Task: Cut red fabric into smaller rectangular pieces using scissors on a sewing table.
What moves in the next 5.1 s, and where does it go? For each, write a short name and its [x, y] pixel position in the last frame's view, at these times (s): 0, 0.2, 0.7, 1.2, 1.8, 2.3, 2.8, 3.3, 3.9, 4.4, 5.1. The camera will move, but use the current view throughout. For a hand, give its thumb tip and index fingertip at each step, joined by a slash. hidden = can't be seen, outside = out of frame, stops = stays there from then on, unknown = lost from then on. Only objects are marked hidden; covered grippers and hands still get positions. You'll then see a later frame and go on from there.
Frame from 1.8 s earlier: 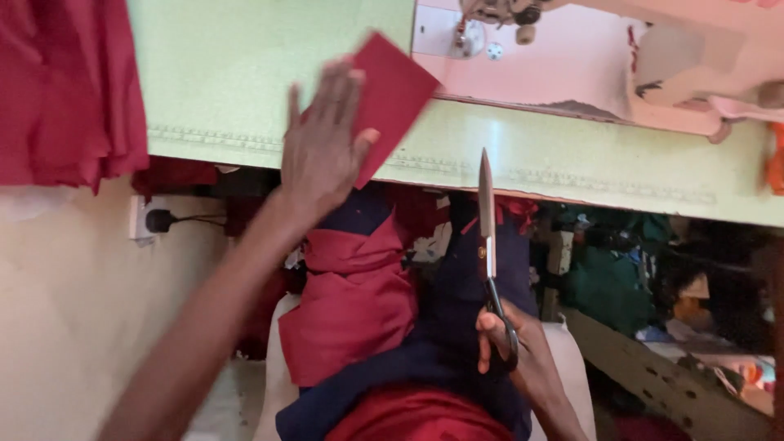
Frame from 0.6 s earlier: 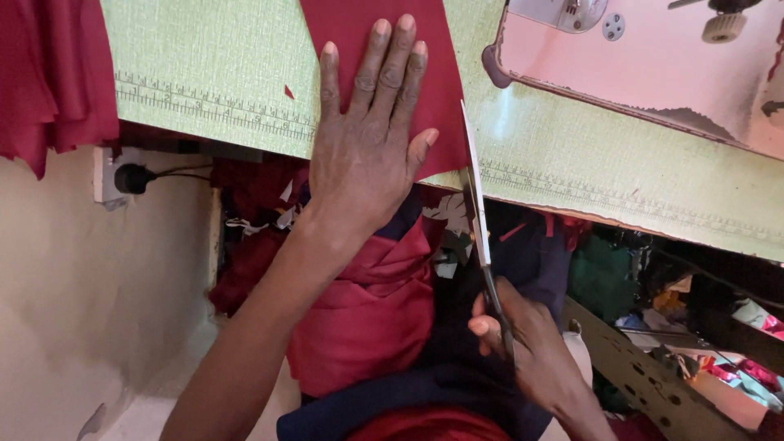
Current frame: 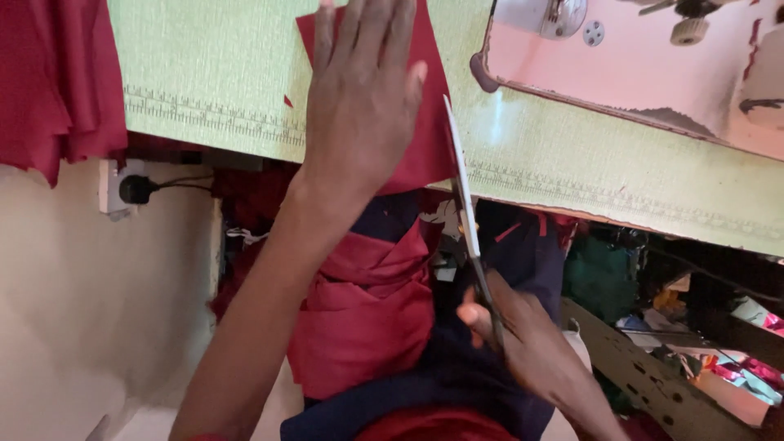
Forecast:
black-handled scissors: [468, 227] [462, 208] [454, 200] [446, 197] [500, 259] [502, 180] [535, 172] [691, 121] [724, 112] stops
folded red fabric piece: [392, 92] [392, 96] [397, 118] [390, 140] [392, 134] [398, 130] [395, 122] [372, 39] [344, 67] outside hidden
left hand: [423, 62]/outside [413, 58]/outside [413, 93]/[402, 15] [413, 126]/[401, 51] [387, 50]/[405, 48] [412, 74]/[398, 25] [406, 64]/outside outside [374, 148]/[359, 94] outside [328, 291]/[319, 274]
right hand: [464, 307]/[467, 318] [449, 281]/[468, 295] [438, 278]/[456, 285] [432, 270]/[442, 276] [456, 305]/[432, 320] [481, 263]/[525, 230] [504, 254]/[537, 245] [631, 186]/[669, 167] [376, 116]/[373, 110] outside [372, 279]/[371, 250]

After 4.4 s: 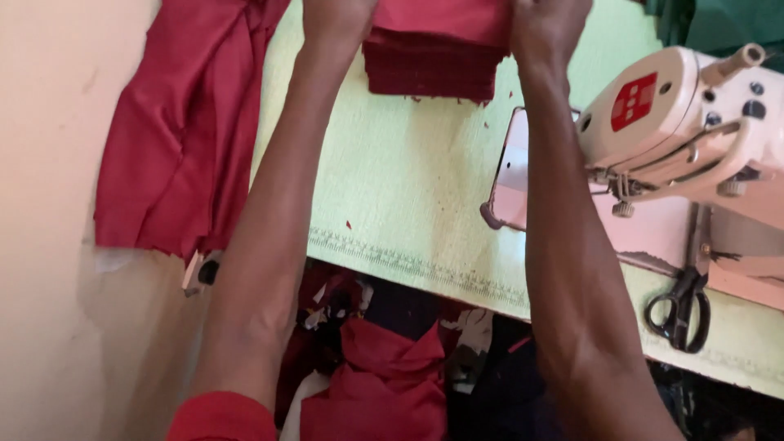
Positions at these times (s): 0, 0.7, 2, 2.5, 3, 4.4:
red fabric strip: hidden [375, 381] [403, 370] [450, 260] [442, 268] [443, 226]
left hand: [379, 47]/[369, 49] [367, 372]/[361, 355] [293, 306]/[312, 289] [473, 175]/[466, 133] unknown
right hand: [556, 12]/[552, 37] [404, 369]/[405, 340] [489, 425]/[496, 415] [468, 348]/[465, 312] [476, 401]/[486, 363] [471, 299]/[488, 279]

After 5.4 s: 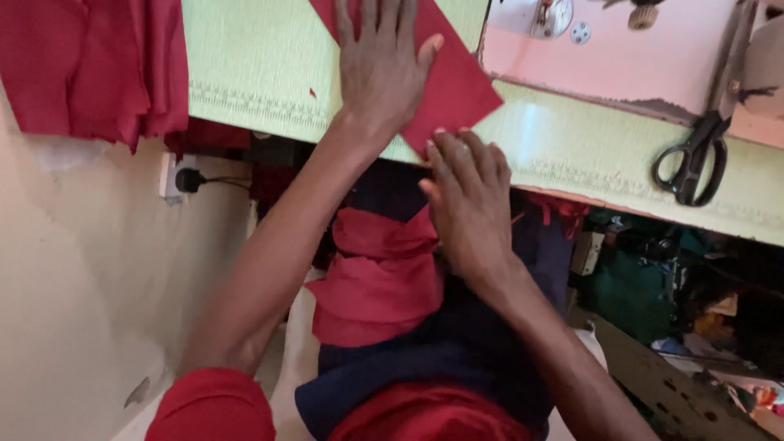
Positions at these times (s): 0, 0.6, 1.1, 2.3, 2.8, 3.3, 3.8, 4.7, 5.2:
black-handled scissors: [726, 94] [726, 94] [726, 94] [725, 112] [528, 271] [448, 228] [441, 209] [416, 184] [512, 228]
red fabric strip: [429, 67] [388, 71] [382, 72] [463, 102] [471, 97] [468, 98] [469, 95] [480, 96] [462, 66]
small red fabric offcut: hidden hidden hidden hidden hidden hidden hidden [400, 146] [403, 187]
left hand: [441, 37]/outside [318, 85]/[319, 73] [292, 90]/[312, 85] [397, 136]/[406, 162] [422, 142]/[415, 150] [417, 142]/[408, 143] [415, 141]/[404, 147] [423, 182]/[411, 184] [454, 88]/[458, 14]
right hand: [433, 178]/[433, 140] [495, 133]/[470, 124] [493, 135]/[466, 126] [680, 181]/[712, 170] [518, 323]/[509, 344] [459, 300]/[464, 310] [455, 285]/[461, 301] [445, 242]/[464, 276] [507, 287]/[498, 307]

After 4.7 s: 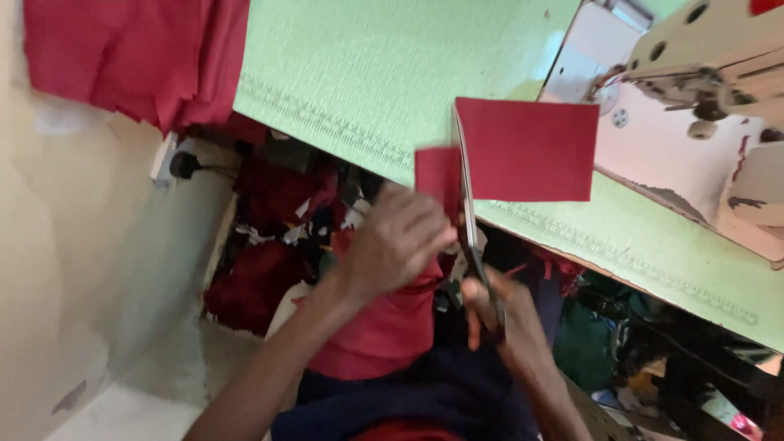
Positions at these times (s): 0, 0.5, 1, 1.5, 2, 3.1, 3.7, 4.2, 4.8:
black-handled scissors: [468, 227] [545, 284] [503, 286] [522, 270] [541, 232] [690, 212] [720, 209] stops
red fabric strip: [527, 151] [513, 118] [446, 91] [446, 108] [444, 131] [468, 74] [434, 147] outside hidden
small red fabric offcut: [436, 178] [430, 218] stops
left hand: [453, 218]/[441, 218] [501, 135]/[513, 67] [466, 115]/[457, 47] [461, 137]/[460, 69] [467, 51]/[477, 48] [489, 28]/outside [421, 155]/[422, 117] outside [348, 269]/[352, 249]
right hand: [465, 281]/[473, 315] [511, 332]/[495, 348] [509, 362]/[476, 379] [512, 342]/[487, 353] [500, 304]/[520, 315] [626, 254]/[656, 276] [456, 131]/[457, 132] outside [449, 284]/[446, 276]

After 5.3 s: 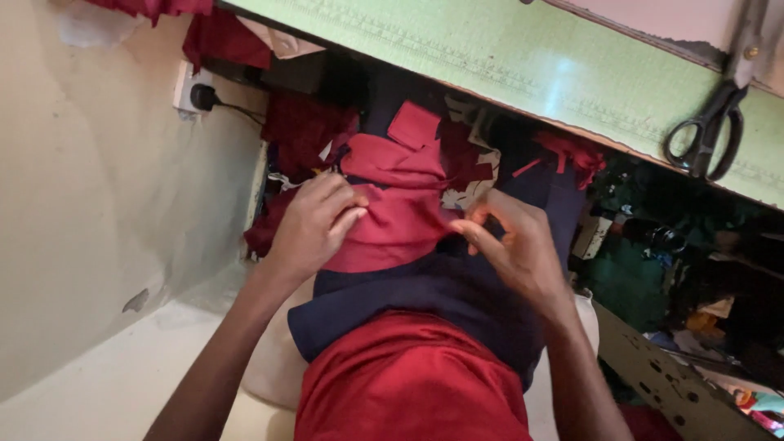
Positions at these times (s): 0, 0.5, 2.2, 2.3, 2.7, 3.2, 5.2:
red fabric strip: [398, 227] [396, 213] [436, 111] [438, 96] [434, 55] outside outside
left hand: [365, 212]/[363, 208] [323, 238]/[323, 214] unknown
right hand: [453, 228]/[469, 233] [468, 216]/[467, 202] [473, 250]/[481, 223] [473, 235]/[489, 198] [486, 223]/[498, 170] [463, 128]/[475, 100] [538, 73]/[521, 56]

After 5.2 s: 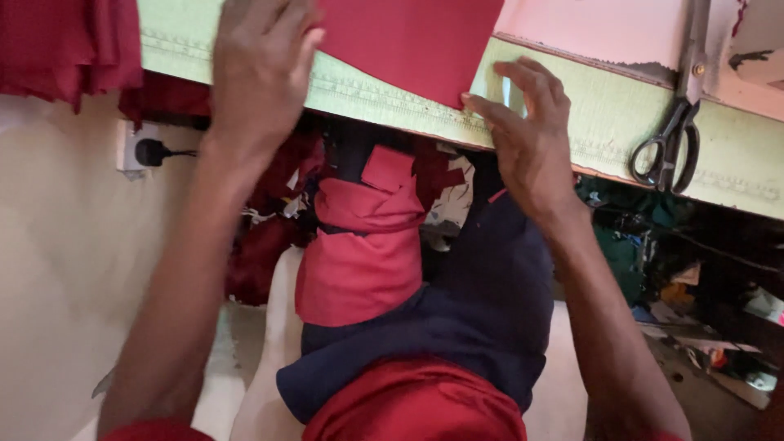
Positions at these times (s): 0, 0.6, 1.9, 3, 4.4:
black-handled scissors: [692, 78] [692, 78] [692, 78] [616, 194] [386, 202]
red fabric strip: [410, 43] [380, 58] [379, 51] [438, 70] [430, 70]
left hand: [310, 37]/[306, 23] [282, 58]/[291, 56] [276, 50]/[289, 65] [384, 115]/[376, 127] [367, 106]/[362, 110]
right hand: [487, 108]/[468, 93] [488, 104]/[461, 96] [487, 110]/[472, 110] [569, 250]/[571, 236] [419, 283]/[420, 295]

